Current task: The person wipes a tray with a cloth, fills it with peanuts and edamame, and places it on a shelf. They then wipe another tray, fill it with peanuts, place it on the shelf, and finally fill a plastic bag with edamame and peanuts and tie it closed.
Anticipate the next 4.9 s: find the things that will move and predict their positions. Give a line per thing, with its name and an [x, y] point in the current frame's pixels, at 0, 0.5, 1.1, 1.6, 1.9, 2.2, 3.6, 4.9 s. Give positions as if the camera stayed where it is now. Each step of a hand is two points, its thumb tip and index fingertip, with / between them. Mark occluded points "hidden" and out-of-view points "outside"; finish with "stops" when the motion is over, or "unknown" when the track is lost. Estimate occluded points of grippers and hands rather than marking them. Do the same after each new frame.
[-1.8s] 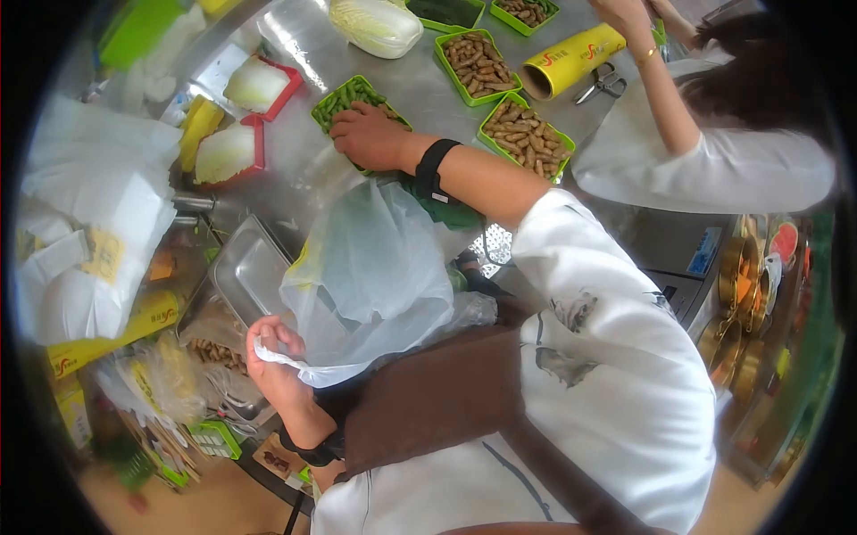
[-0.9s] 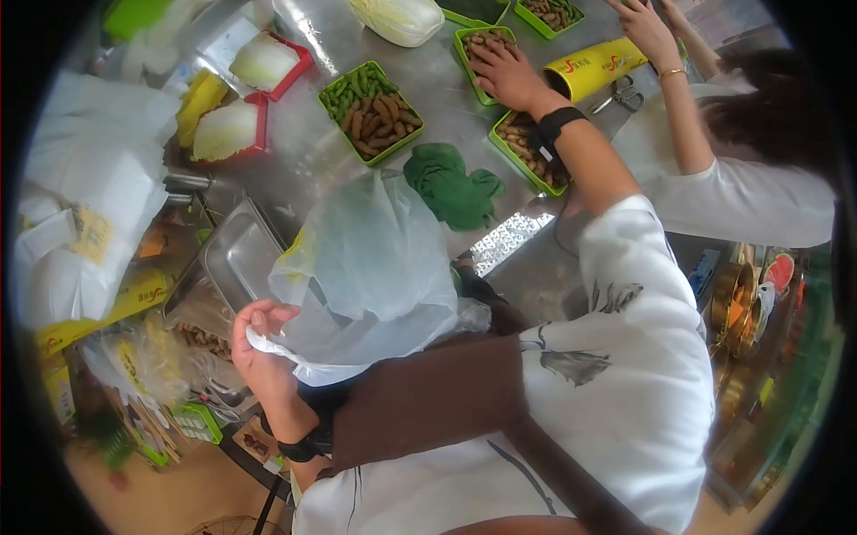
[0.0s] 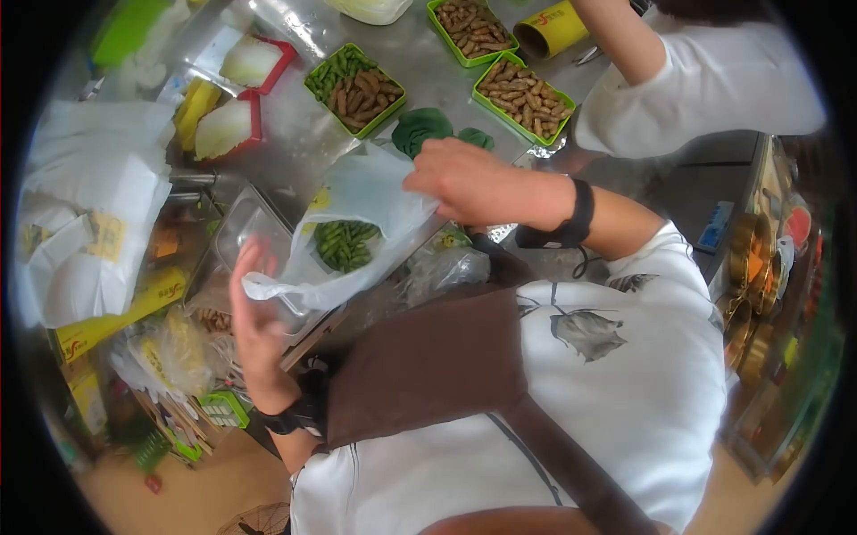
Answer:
white plastic bag of edamame: [355, 230] [333, 237] [334, 234] [330, 236] [340, 228] [316, 229] [327, 239] [350, 209]
left hand: [276, 315]/[260, 246] [249, 296]/[253, 268] [249, 260]/[274, 244] [255, 261]/[268, 240] [336, 236]/[305, 200] [339, 193]/[332, 175] [311, 234]/[303, 217] [377, 212]/[317, 182]
right hand: [437, 215]/[412, 200] [429, 224]/[421, 177] [425, 181]/[411, 167] [424, 207]/[410, 209] [315, 156]/[290, 147] [294, 239]/[261, 246] [298, 203]/[284, 204] [353, 190]/[342, 161]

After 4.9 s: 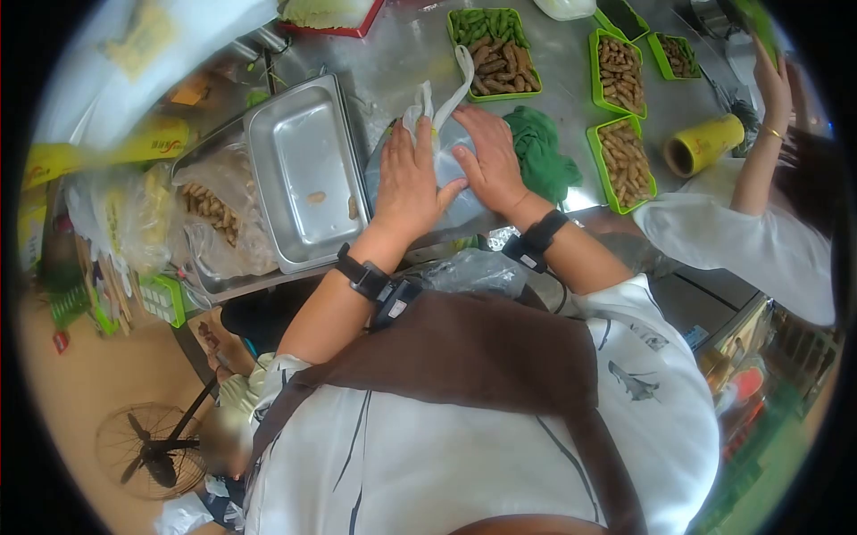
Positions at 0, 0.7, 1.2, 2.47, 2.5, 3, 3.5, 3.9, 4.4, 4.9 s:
white plastic bag of edamame: [439, 167] [430, 183] [432, 181] [432, 168] [430, 166] [419, 162] [427, 169] [426, 174] [448, 194] [447, 180]
left hand: [460, 184]/[424, 120] [455, 149]/[446, 126] [421, 160]/[381, 119] [455, 188]/[424, 146] [455, 189]/[424, 147] [448, 191]/[403, 147] [427, 207]/[406, 195] [411, 222]/[403, 228] [443, 188]/[445, 153] [442, 174]/[443, 164]
right hand: [456, 151]/[461, 115] [449, 128]/[456, 136] [446, 106]/[438, 90] [452, 165]/[460, 125] [451, 166]/[459, 126] [441, 173]/[443, 135] [423, 94]/[415, 101] [427, 97]/[427, 105] [464, 180]/[450, 175] [478, 184]/[466, 173]

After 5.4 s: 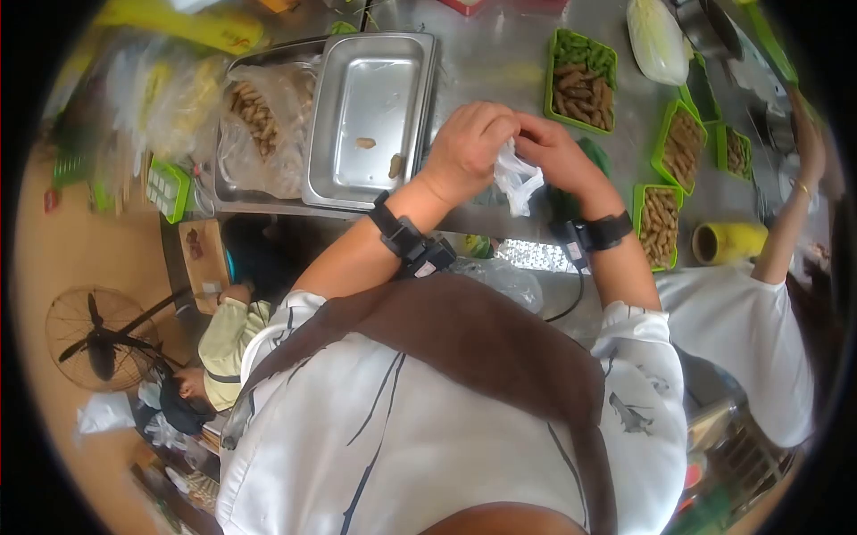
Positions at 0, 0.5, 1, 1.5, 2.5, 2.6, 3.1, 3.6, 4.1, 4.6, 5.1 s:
white plastic bag of edamame: [509, 174] [485, 167] [534, 180] [392, 182] [400, 161] [394, 158] [505, 74] stops
green cloth: [584, 167] [584, 167] [580, 209] [490, 27] [548, 26] [543, 26] [617, 152] [505, 169] [514, 189] stops
clear plastic bag of peanuts: [261, 127] [261, 127] [261, 127] [261, 127] [261, 127] [261, 127] [261, 127] [261, 127] [251, 129] [234, 145] [251, 136]
left hand: [503, 145]/[512, 131] [480, 188]/[477, 159] [491, 191]/[503, 161] [341, 218]/[327, 184] [368, 178]/[350, 143] [363, 174]/[343, 133] [518, 70]/[508, 56] [267, 150]/[225, 135] [208, 153]/[212, 157] [196, 194]/[199, 190] [180, 195]/[184, 180]
right hand: [511, 143]/[495, 129] [523, 146]/[518, 130] [513, 211]/[524, 173] [460, 34]/[483, 12] [524, 35]/[551, 18] [520, 47]/[543, 26] [587, 166]/[610, 147] [485, 183]/[499, 140] [259, 93]/[264, 66] [264, 61]/[261, 41] [312, 188]/[308, 182]

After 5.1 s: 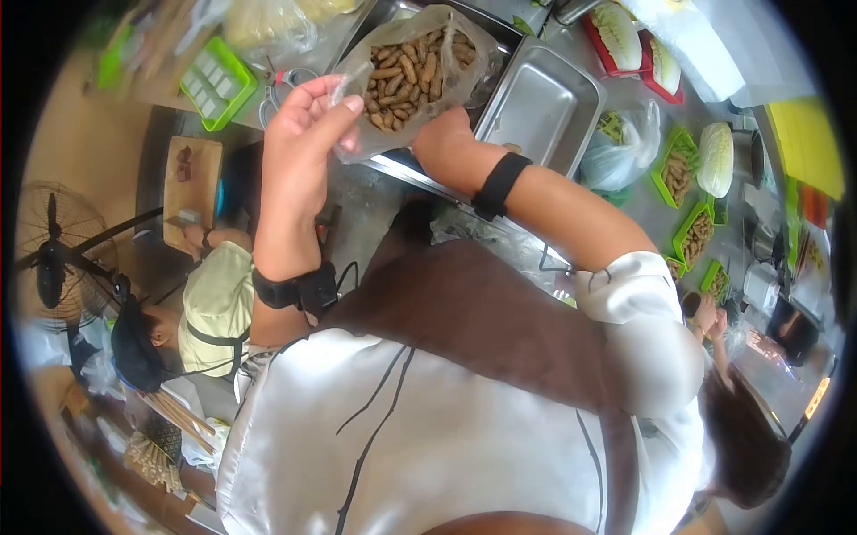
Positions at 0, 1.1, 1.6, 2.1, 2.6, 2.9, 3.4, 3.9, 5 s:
clear plastic bag of peanuts: [412, 78] [423, 70] [457, 90] [428, 116] [442, 104] [445, 106] [431, 103] [453, 101] [432, 79]
left hand: [357, 102]/[349, 83] [297, 76]/[301, 54] [450, 58]/outside [416, 33]/[410, 40] [419, 34]/[430, 38] [422, 65]/[426, 62] [433, 36]/[422, 16] [436, 59]/[454, 31] [385, 57]/[393, 65]
right hand: [444, 164]/[435, 154] [492, 55]/[496, 47] [495, 4]/[491, 7] [464, 45]/[469, 22] [481, 68]/[477, 69] [479, 36]/[466, 14] [418, 41]/[405, 34] [444, 43]/[447, 42] [474, 47]/[475, 42]

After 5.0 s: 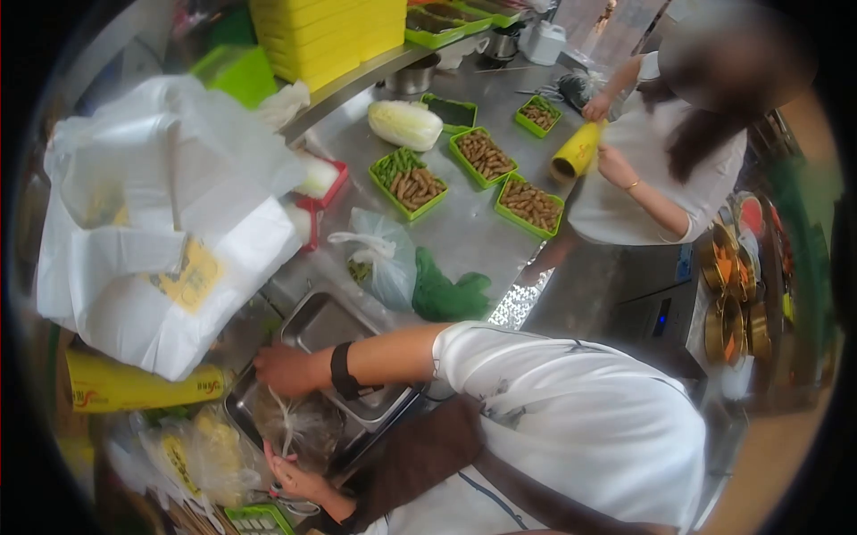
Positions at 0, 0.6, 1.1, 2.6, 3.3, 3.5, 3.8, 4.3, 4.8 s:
clear plastic bag of peanuts: [297, 421] [301, 421] [307, 423] [310, 426] [308, 427] [311, 433] [296, 406] [287, 413] [270, 465]
left hand: [274, 457]/[282, 447] [285, 451]/[276, 442] [278, 419]/[273, 414] [271, 423]/[272, 422] [294, 432]/[289, 430] [303, 419]/[273, 415] [302, 411]/[282, 406] [256, 434]/[263, 437] [238, 495]/[237, 478]
right hand: [277, 384]/[274, 380] [260, 395]/[265, 392] [261, 403]/[269, 398] [277, 423]/[271, 421] [284, 412]/[281, 408] [286, 405]/[276, 400] [400, 299]/[387, 282] [438, 311]/[424, 286] [435, 305]/[426, 282]

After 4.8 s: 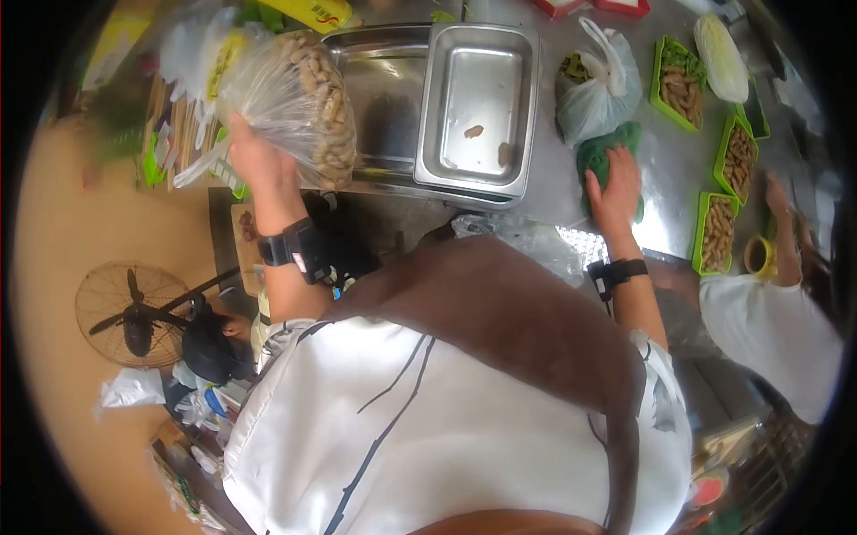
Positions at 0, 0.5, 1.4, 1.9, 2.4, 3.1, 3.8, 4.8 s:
white plastic bag of edamame: [597, 91] [597, 91] [597, 91] [597, 91] [607, 78] [374, 89] [371, 81] [371, 81]
green cloth: [609, 163] [607, 162] [650, 172] [651, 174] [647, 192] [647, 192] [647, 192] [651, 175]
clear plastic bag of peanuts: [295, 110] [351, 94] [563, 89] [559, 71] [270, 134] [308, 104] [314, 130] [314, 130]
left hand: [232, 114]/[253, 99] [277, 80]/[318, 55] [482, 7]/[527, 12] outside/[507, 3] [192, 148]/[213, 119] [314, 87]/[311, 78] [516, 164]/[503, 107] [536, 158]/[502, 152]
right hand: [591, 172]/[609, 150] [640, 146]/[626, 135] [653, 178]/[670, 161] [639, 176]/[674, 153] [621, 69]/[628, 55] [373, 92]/[369, 77] [628, 150]/[651, 123] [641, 180]/[663, 156]

